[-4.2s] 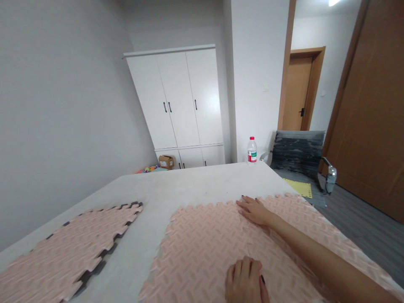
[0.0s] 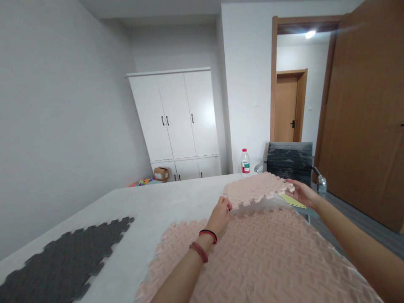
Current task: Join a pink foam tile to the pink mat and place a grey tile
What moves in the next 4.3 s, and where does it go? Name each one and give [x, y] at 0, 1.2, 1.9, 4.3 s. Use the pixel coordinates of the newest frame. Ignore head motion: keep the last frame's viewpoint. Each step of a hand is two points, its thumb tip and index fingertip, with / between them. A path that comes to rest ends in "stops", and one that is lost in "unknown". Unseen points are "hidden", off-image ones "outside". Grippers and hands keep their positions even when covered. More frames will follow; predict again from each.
pink foam tile: [256, 188] [252, 194] stops
left hand: [225, 211]/[232, 210] [239, 212]/[238, 210] [245, 213]/[249, 209] [257, 220]/[256, 212]

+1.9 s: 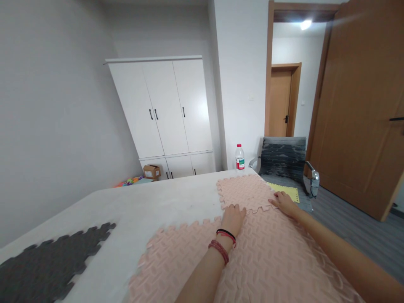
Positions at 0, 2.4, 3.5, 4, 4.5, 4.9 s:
dark grey foam tile: [49, 266] [49, 266] outside [123, 244] [194, 205] [193, 204]
left hand: [241, 215]/[245, 210] [254, 222]/[252, 213] outside unknown
right hand: [271, 200]/[274, 196] [281, 204]/[276, 202] [282, 204]/[276, 199] [285, 205]/[279, 198] [283, 204]/[280, 203] [282, 204]/[280, 202]

